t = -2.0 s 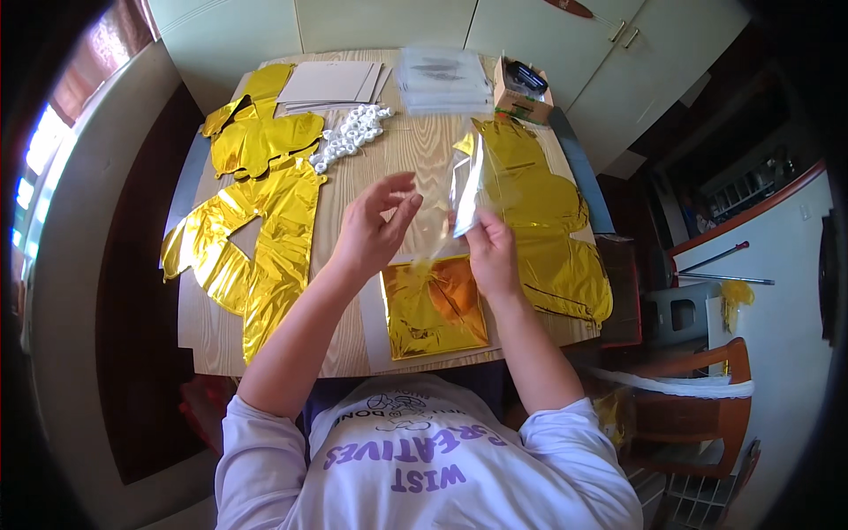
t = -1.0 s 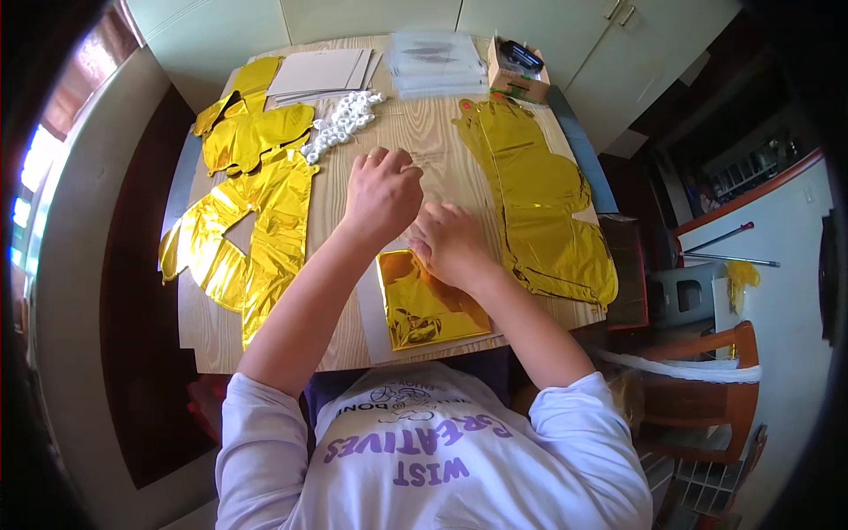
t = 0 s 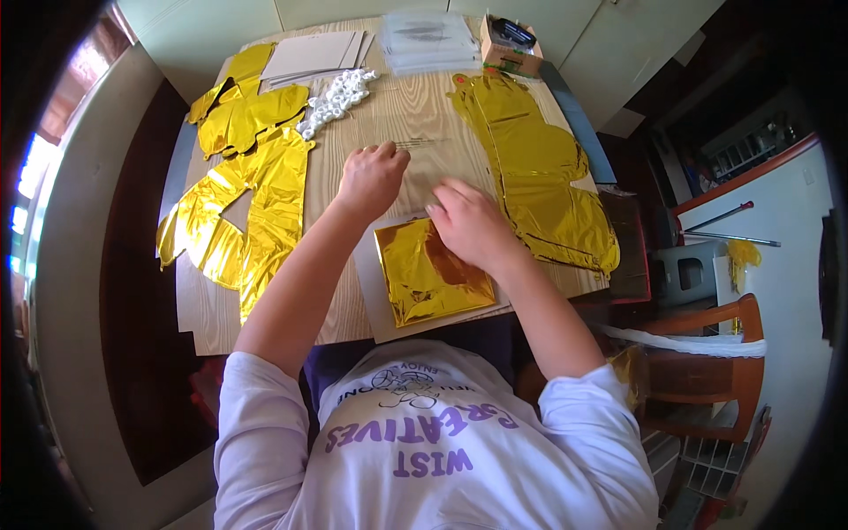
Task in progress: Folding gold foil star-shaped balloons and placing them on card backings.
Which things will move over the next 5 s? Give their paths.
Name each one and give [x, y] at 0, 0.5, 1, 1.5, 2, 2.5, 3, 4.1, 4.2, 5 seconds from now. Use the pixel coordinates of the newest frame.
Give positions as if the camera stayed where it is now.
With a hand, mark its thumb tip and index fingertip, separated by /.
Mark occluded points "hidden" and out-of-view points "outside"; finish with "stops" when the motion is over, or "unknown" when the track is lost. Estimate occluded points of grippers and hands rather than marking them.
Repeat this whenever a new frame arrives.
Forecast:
clear plastic bag with warning text: [421, 159] [417, 175] [414, 185] [414, 205] [413, 195] [441, 199] [447, 198] [447, 223] [458, 239] [458, 233]
folded gold balloon on card backing: [432, 272] [437, 318] [447, 315] [468, 290] [468, 287] [466, 289] [469, 292] [467, 317] [462, 322] [472, 329]
left hand: [396, 169]/[398, 166] [395, 201]/[392, 198] [396, 222]/[396, 218] [401, 243]/[401, 240] [400, 259]/[406, 251] [396, 269]/[407, 250] [383, 264]/[391, 255] [395, 281]/[400, 271] [406, 276]/[416, 268] [407, 266]/[408, 259]
right hand: [426, 214]/[436, 190] [472, 306]/[481, 267] [480, 349]/[475, 335] [505, 306]/[497, 300] [497, 311]/[487, 301] [487, 319]/[477, 312] [490, 322]/[480, 325] [489, 348]/[488, 332] [485, 350]/[483, 333] [496, 359]/[491, 342]

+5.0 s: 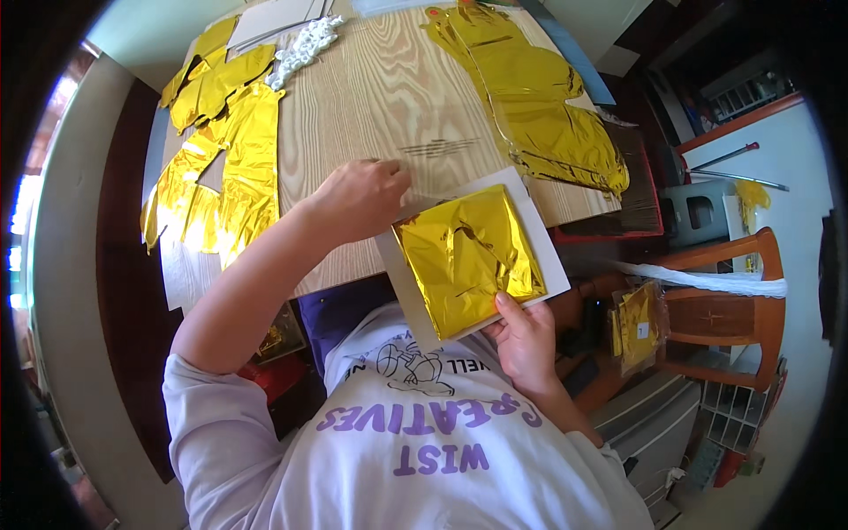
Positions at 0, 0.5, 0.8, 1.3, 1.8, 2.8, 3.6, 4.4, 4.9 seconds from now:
clear plastic bag with warning text: [444, 156] [420, 151] [421, 150] [405, 147] [407, 158] [416, 293] [414, 249] [419, 224] [413, 220]
folded gold balloon on card backing: [472, 258] [468, 252] [470, 251] [454, 244] [449, 238] [418, 307] [412, 258] [416, 219] [413, 216]
left hand: [392, 199]/[392, 191] [365, 215]/[365, 207] [368, 220]/[370, 214] [359, 223]/[359, 216] [375, 248]/[389, 223] [367, 323]/[366, 286] [380, 330]/[330, 239] [377, 309]/[343, 245] [370, 302]/[348, 244]
right hand: [503, 291]/[496, 273] [499, 287]/[490, 281] [499, 286]/[488, 281] [483, 284]/[479, 274] [481, 272]/[476, 251] [486, 277]/[469, 258] [479, 290]/[472, 253] [488, 277]/[482, 261] [488, 269]/[482, 242]

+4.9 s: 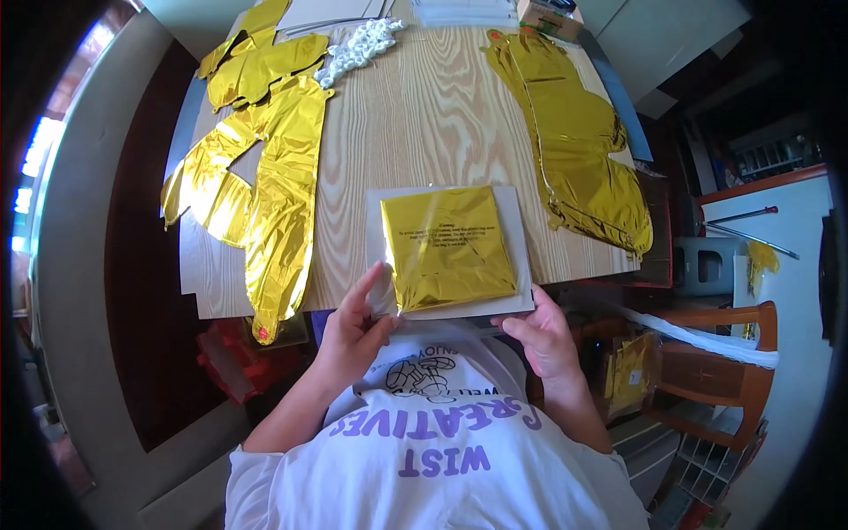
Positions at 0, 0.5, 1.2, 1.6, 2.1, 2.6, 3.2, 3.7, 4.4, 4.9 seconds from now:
clear plastic bag with warning text: [448, 252] [452, 243] [436, 247] [451, 233] [460, 232] [432, 230] [428, 222] stops
folded gold balloon on card backing: [448, 248] [451, 239] [436, 247] [451, 232] [460, 228] [432, 229] [428, 219] stops
white straw with ribbon roll: hidden hidden hidden hidden hidden hidden hidden hidden [354, 45] [376, 16]
left hand: [391, 322]/[378, 263] [384, 291]/[365, 234] [407, 322]/[400, 239] [398, 300]/[384, 236] [422, 305]/[422, 237] [390, 303]/[387, 242] [407, 293]/[415, 236] [444, 316]/[463, 254] [435, 301]/[456, 263] [438, 303]/[449, 265]
right hand: [511, 313]/[508, 283] [504, 301]/[502, 297] [495, 308]/[498, 311] [504, 296]/[514, 307] [524, 292]/[541, 249] [510, 293]/[512, 237] [492, 285]/[491, 233] [498, 287]/[493, 241] [345, 46]/[362, 38] [364, 14]/[366, 21]

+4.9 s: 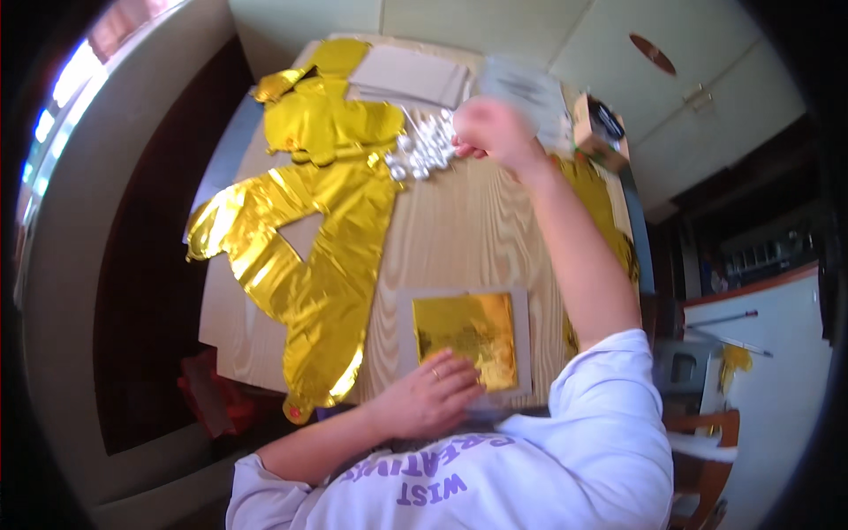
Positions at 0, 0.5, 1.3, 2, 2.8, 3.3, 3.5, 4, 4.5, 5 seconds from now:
white straw with ribbon roll: [462, 122] [505, 419] [499, 382] [504, 387] hidden hidden hidden hidden hidden hidden
thin adhesive liner strip: hidden hidden hidden hidden hidden [491, 414] [410, 422] hidden hidden hidden
left hand: [463, 413]/[480, 385] [451, 395]/[462, 385] [450, 400]/[462, 386] [474, 407]/[505, 395] [484, 439]/[503, 396] [474, 425]/[498, 395] [404, 419]/[395, 408] [233, 358]/[233, 365] [249, 355]/[235, 354] [241, 361]/[247, 359]
right hand: [453, 116]/[451, 122] [514, 424]/[517, 416] [516, 384]/[523, 369] [524, 406]/[532, 401] [523, 410]/[532, 406] [511, 424]/[519, 419] [517, 406]/[522, 400] [522, 401]/[523, 399] [533, 399]/[532, 396] [513, 407]/[513, 398]

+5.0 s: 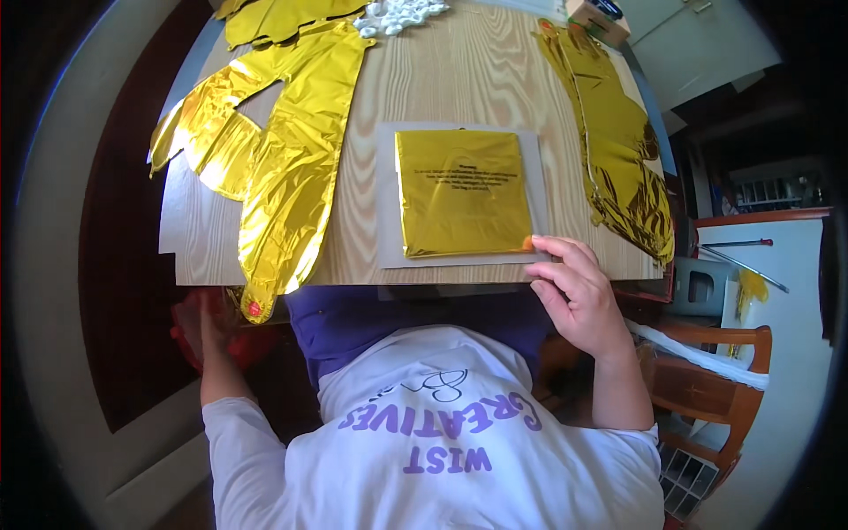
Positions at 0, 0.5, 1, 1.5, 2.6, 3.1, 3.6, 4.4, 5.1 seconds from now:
clear plastic bag with warning text: [462, 196] [462, 196] [474, 224] [469, 224] [541, 193] [714, 324] hidden hidden hidden
folded gold balloon on card backing: [462, 193] [462, 193] [474, 222] [469, 223] [540, 196] [715, 327] hidden hidden hidden
left hand: [231, 294]/[239, 292] [369, 357]/[359, 335] [397, 282]/[403, 270] [435, 294]/[472, 254] [493, 218]/[482, 149] [472, 340]/[501, 312] [431, 333]/[449, 315] [264, 307]/[271, 287] [246, 212]/[240, 213]
right hand: [539, 283]/[538, 269] [528, 289]/[531, 255] [537, 278]/[551, 267] [538, 281]/[553, 261] [628, 202]/[615, 172] [732, 306]/[728, 301] [642, 215]/[630, 209] [720, 258]/[723, 248] [315, 268]/[304, 250]

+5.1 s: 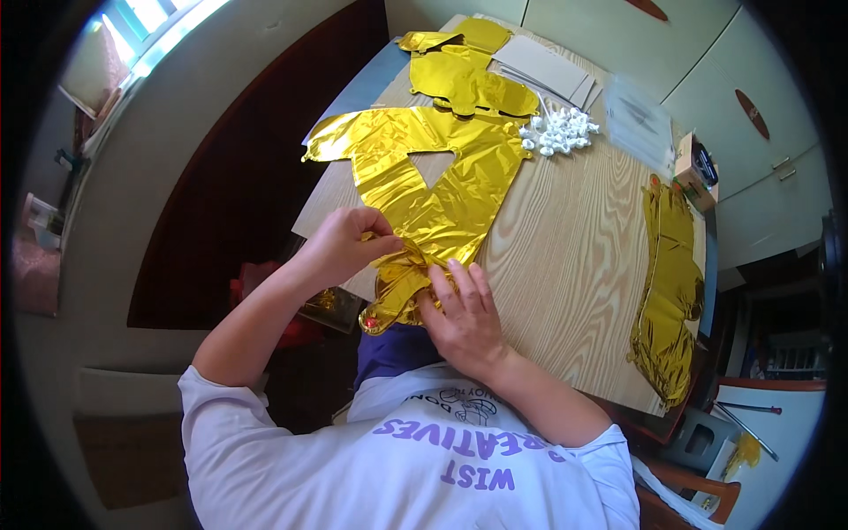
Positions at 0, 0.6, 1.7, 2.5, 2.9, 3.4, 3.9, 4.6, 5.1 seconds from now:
gold foil number 4 balloon: [437, 192] [420, 168] [419, 107] [384, 176] [571, 226] [510, 234] [568, 293] [577, 316] [577, 316]
left hand: [395, 244]/[386, 241] [354, 138]/[350, 122] [381, 84]/[376, 87] [238, 1]/outside [537, 90]/[546, 126] [491, 151]/[479, 161] [552, 280]/[579, 240] [635, 256]/[641, 237] [659, 261]/[651, 236]
right hand: [430, 312]/[427, 295] [425, 317]/[436, 296] [464, 188]/[482, 151] [584, 192]/[583, 93] [698, 248]/[673, 227] [584, 284]/[585, 262] [609, 356]/[631, 328] [655, 237]/[661, 244] [718, 271]/[716, 270]

